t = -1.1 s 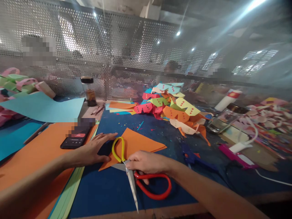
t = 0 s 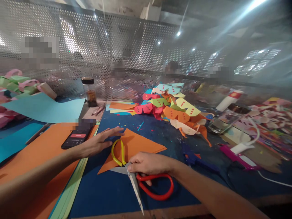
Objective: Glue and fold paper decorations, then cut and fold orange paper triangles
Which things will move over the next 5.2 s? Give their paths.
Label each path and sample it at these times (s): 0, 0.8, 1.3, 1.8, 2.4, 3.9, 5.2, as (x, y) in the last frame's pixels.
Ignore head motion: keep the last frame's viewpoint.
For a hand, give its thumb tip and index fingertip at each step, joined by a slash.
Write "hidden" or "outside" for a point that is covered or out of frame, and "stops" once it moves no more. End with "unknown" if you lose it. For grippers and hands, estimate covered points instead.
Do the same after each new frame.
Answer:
left hand: (113, 142)/(123, 131) (111, 163)/(124, 137) (112, 164)/(125, 137) (112, 164)/(123, 137) (112, 165)/(123, 138) (116, 164)/(123, 138) (112, 172)/(123, 137)

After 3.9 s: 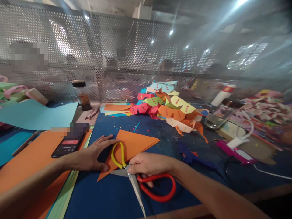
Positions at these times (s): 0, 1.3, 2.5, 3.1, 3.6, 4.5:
scissors with red and yellow handles: (130, 172) (128, 173) (128, 175) (126, 176) (125, 177) (123, 178)
left hand: (110, 169)/(118, 141) (106, 179)/(118, 140) (108, 169)/(119, 140) stops
right hand: (128, 173)/(136, 178) (127, 174)/(136, 179) (126, 175)/(135, 182) (123, 176)/(131, 186) (122, 177)/(130, 186) (120, 179)/(130, 184)

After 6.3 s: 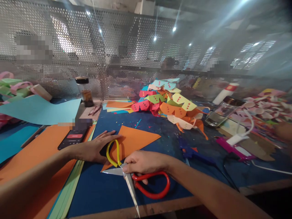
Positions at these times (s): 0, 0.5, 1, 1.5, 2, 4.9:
scissors with red and yellow handles: (126, 171) (133, 169) (138, 115) (125, 105) (123, 110) (124, 110)
orange paper triangle: (132, 141) (132, 141) (132, 141) (132, 141) (132, 141) (163, 109)
left hand: (110, 162)/(120, 136) (109, 163)/(120, 136) (110, 165)/(123, 142) (107, 164)/(124, 142) (109, 163)/(122, 142) (111, 112)/(108, 110)
right hand: (123, 171)/(134, 175) (131, 170)/(137, 177) (133, 113)/(135, 119) (120, 104)/(120, 105) (122, 108)/(124, 106) (177, 111)/(177, 118)

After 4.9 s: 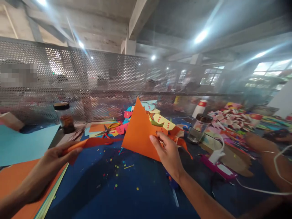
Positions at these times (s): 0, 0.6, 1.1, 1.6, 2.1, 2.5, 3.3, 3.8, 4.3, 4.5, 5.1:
orange paper triangle: (140, 134) (136, 138) (128, 147) (118, 159) (122, 174) (119, 205) (119, 211) (118, 216) (116, 214) (116, 214) (113, 217)
stack of orange paper triangles: (89, 144) (102, 125) (94, 136) stops
left hand: (83, 143)/(84, 137) (101, 132)/(101, 127) (95, 135)/(98, 129) (96, 178)/(107, 172) (87, 200)/(101, 196) outside outside outside outside outside outside
right hand: (152, 136)/(154, 142) (150, 140)/(149, 144) (142, 147)/(137, 147) (133, 161)/(127, 158) (134, 189)/(122, 181) outside outside outside outside outside outside

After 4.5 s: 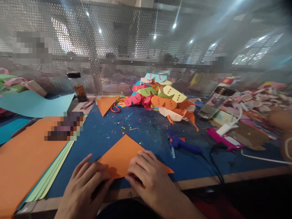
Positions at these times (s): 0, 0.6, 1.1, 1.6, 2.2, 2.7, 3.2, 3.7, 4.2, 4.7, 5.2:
left hand: (108, 177)/(110, 179) (109, 179)/(109, 181) (110, 178)/(112, 178) (113, 176)/(114, 176) (115, 174)/(114, 176) (116, 174)/(114, 176) (115, 175)/(113, 178) (116, 174)/(112, 178) (113, 177)/(109, 180) (112, 178)/(108, 177) (109, 180)/(103, 180)
right hand: (129, 173)/(130, 178) (125, 175)/(128, 179) (124, 176)/(126, 179) (125, 175)/(127, 177) (124, 175)/(129, 175) (129, 172)/(134, 175) (131, 173)/(135, 176) (135, 172)/(140, 175) (139, 171)/(143, 175) (142, 169)/(146, 175) (148, 169)/(151, 174)

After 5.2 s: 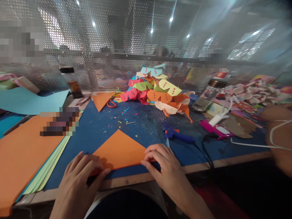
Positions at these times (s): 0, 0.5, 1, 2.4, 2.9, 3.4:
left hand: (107, 170)/(101, 170) (101, 174)/(100, 170) (96, 175)/(94, 170) unknown
right hand: (144, 159)/(147, 163) (149, 157)/(152, 161) (149, 156)/(152, 161) (156, 156)/(157, 159) (161, 156)/(162, 161) (161, 156)/(162, 161)

